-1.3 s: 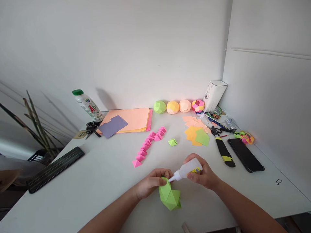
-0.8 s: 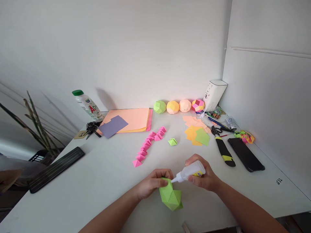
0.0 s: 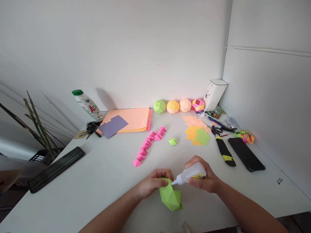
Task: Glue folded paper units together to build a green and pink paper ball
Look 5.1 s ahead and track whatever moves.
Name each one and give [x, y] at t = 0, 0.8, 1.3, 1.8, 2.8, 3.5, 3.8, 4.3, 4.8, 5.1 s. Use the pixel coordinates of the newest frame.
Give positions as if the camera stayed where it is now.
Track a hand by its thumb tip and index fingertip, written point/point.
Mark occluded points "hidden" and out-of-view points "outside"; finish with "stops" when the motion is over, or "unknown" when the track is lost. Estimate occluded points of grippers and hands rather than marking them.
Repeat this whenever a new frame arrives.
partly built green paper ball: [171, 197] [170, 197] [171, 198] [171, 197] [171, 197] [171, 198] [172, 197] [174, 193] [174, 192] [173, 188]
small glue bottle with yellow label: [192, 173] [192, 173] [191, 173] [192, 173] [192, 174] [192, 173] [192, 171] [194, 170] [194, 173] [190, 166]
right hand: [190, 181]/[190, 170] [190, 181]/[190, 171] [190, 181]/[189, 170] [190, 181]/[189, 171] [189, 183]/[189, 171] [189, 182]/[189, 171] [189, 177]/[190, 168] [192, 175]/[191, 166] [191, 180]/[191, 169] [189, 168]/[188, 163]

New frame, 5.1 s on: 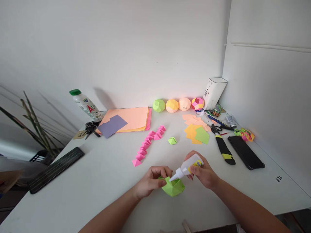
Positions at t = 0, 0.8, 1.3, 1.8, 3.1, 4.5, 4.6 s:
partly built green paper ball: [173, 187] [170, 181] [169, 181] [169, 181] [173, 175] [172, 178] [172, 178]
small glue bottle with yellow label: [190, 165] [189, 167] [189, 170] [191, 175] [195, 140] [191, 137] [191, 137]
left hand: [167, 183]/[164, 184] [165, 178]/[162, 179] [164, 176]/[162, 177] [163, 175]/[162, 176] [166, 177]/[165, 176] stops
right hand: [189, 167]/[187, 162] [191, 177]/[188, 164] [190, 180]/[188, 168] [193, 183]/[191, 177] [191, 144]/[200, 151] [172, 143]/[171, 142] [173, 144]/[172, 144]

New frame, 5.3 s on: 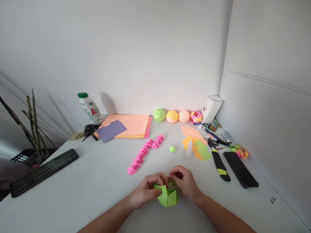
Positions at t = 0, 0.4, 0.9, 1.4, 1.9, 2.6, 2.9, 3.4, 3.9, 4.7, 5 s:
partly built green paper ball: [167, 196] [166, 193] [166, 191] [167, 194] [167, 194] [167, 194] [167, 194] [168, 194] [167, 194] [167, 173] [167, 178]
folded green paper unit: [171, 182] [169, 176] [170, 176] [169, 180] [170, 181] [169, 182] [169, 182] [168, 183] [168, 183] hidden hidden
left hand: [162, 194]/[160, 193] [162, 191]/[161, 191] [161, 188]/[158, 188] [164, 189]/[160, 190] [164, 190]/[161, 190] [165, 189]/[161, 190] [165, 189]/[160, 190] [164, 190]/[158, 191] [165, 187]/[161, 188] [162, 178]/[163, 160] [163, 186]/[165, 162]
right hand: [169, 177]/[171, 178] [168, 176]/[170, 174] [170, 171]/[172, 179] [168, 176]/[172, 185] [168, 175]/[171, 184] [168, 177]/[172, 186] [168, 178]/[172, 188] [167, 179]/[176, 191] [166, 182]/[172, 190] [171, 177]/[175, 181] [170, 183]/[175, 186]

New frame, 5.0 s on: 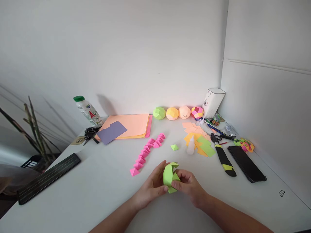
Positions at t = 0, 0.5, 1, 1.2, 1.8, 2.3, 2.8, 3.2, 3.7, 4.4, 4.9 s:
partly built green paper ball: [170, 177] [170, 177] [170, 180] [171, 180] [171, 182] [172, 190] [169, 181] [169, 188] [169, 191] stops
small glue bottle with yellow label: [191, 146] [191, 146] [191, 146] [191, 146] [191, 146] [191, 146] [191, 146] [191, 146] [191, 146] [191, 146] [198, 142]
left hand: [166, 187]/[168, 161] [171, 192]/[170, 163] [172, 200]/[169, 163] [173, 201]/[169, 163] [173, 201]/[168, 164] [173, 202]/[173, 179] [170, 185]/[171, 182] [170, 189]/[170, 184] [172, 189]/[174, 189] [169, 184]/[168, 185] [169, 183]/[168, 185]
right hand: [173, 183]/[179, 185] [174, 180]/[175, 180] [175, 176]/[177, 179] [175, 177]/[178, 180] [175, 174]/[179, 180] [175, 175]/[174, 184] [175, 179]/[172, 169] [174, 186]/[171, 177] [174, 185]/[170, 180] [187, 149]/[194, 142] [196, 145]/[198, 139]

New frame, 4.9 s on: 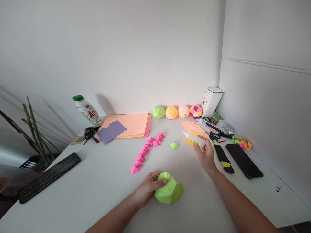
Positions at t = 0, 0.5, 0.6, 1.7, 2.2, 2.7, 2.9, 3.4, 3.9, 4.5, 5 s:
small glue bottle with yellow label: [197, 140] [187, 165] [186, 165] [186, 168] [187, 168] [185, 163] [185, 164] [188, 169] stops
right hand: [195, 143]/[196, 138] [187, 166]/[184, 162] [186, 168]/[183, 162] [185, 172]/[183, 165] [184, 172]/[184, 167] [185, 165]/[183, 161] [184, 167]/[182, 162] [186, 177]/[182, 167] [182, 180]/[180, 170] [184, 176]/[181, 168] [184, 176]/[181, 169]

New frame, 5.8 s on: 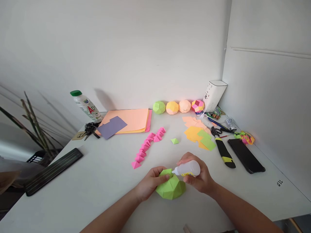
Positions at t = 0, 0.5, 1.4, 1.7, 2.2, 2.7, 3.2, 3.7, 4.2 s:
small glue bottle with yellow label: [188, 169] [189, 164] [187, 159] [187, 158] stops
right hand: [184, 179]/[182, 166] [185, 171]/[183, 163] [186, 159]/[184, 158] [187, 156]/[184, 155] [187, 154]/[183, 154] stops

